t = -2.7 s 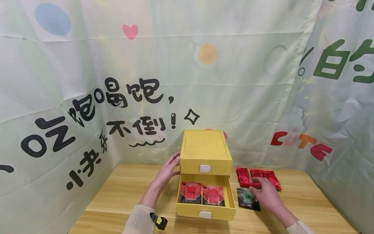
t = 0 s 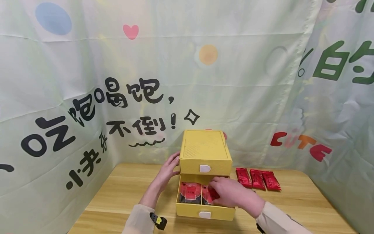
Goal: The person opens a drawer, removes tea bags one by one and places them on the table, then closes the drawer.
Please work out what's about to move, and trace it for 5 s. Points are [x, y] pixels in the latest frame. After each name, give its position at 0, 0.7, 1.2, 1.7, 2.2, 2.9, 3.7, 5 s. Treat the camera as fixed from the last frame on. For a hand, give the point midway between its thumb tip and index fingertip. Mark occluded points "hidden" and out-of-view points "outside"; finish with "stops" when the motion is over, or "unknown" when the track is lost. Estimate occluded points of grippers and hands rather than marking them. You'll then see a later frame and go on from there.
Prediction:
red and black tea bag: [210, 196] [209, 196] [209, 196] [210, 196] [211, 196] [214, 191] [220, 183] [254, 183]
right hand: [215, 198] [214, 199] [214, 199] [213, 199] [212, 197] [216, 186] [225, 177] [259, 175]

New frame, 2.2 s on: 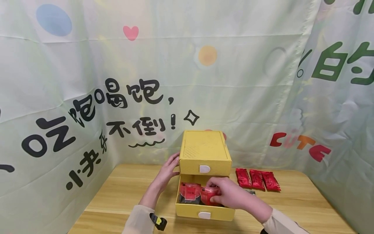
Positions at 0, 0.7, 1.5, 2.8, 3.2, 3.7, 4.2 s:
red and black tea bag: [210, 196] [213, 191] [219, 183] [253, 183] [263, 188] [269, 191] [271, 198]
right hand: [211, 197] [215, 186] [224, 177] [259, 175] [268, 179] [276, 183] [277, 190]

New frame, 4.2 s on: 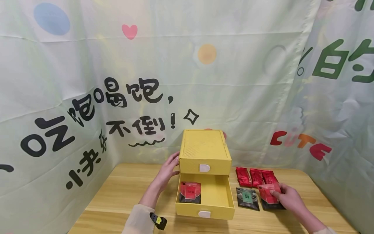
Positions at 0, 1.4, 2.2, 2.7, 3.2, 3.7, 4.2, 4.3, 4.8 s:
right hand: [277, 189] [277, 198] [280, 195] [269, 180] [250, 171] [229, 175] [212, 184] [210, 186] [202, 191]

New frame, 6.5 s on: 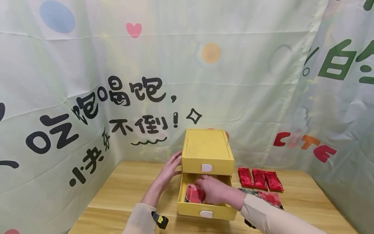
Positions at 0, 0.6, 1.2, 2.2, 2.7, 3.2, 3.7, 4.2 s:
red and black tea bag: [195, 194] [197, 193] [199, 194] [206, 187] [213, 183] [224, 179] [236, 178] [250, 181]
right hand: [202, 197] [204, 197] [205, 198] [210, 185] [218, 182] [230, 178] [243, 177] [257, 179]

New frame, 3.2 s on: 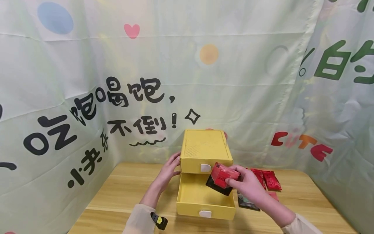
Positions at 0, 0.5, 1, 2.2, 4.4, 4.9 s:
red and black tea bag: [223, 179] [235, 177] [248, 179] [276, 187] hidden hidden
right hand: [228, 177] [241, 177] [255, 179] [284, 185] unknown

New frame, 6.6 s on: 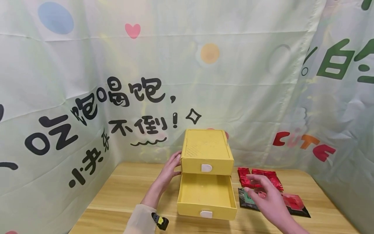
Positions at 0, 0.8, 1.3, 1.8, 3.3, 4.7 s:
yellow drawer with white handle: [207, 209] [207, 209] [207, 209] [207, 208] [206, 190] [206, 180]
right hand: [248, 182] [212, 208] [201, 226] [201, 226] [207, 195] [209, 189]

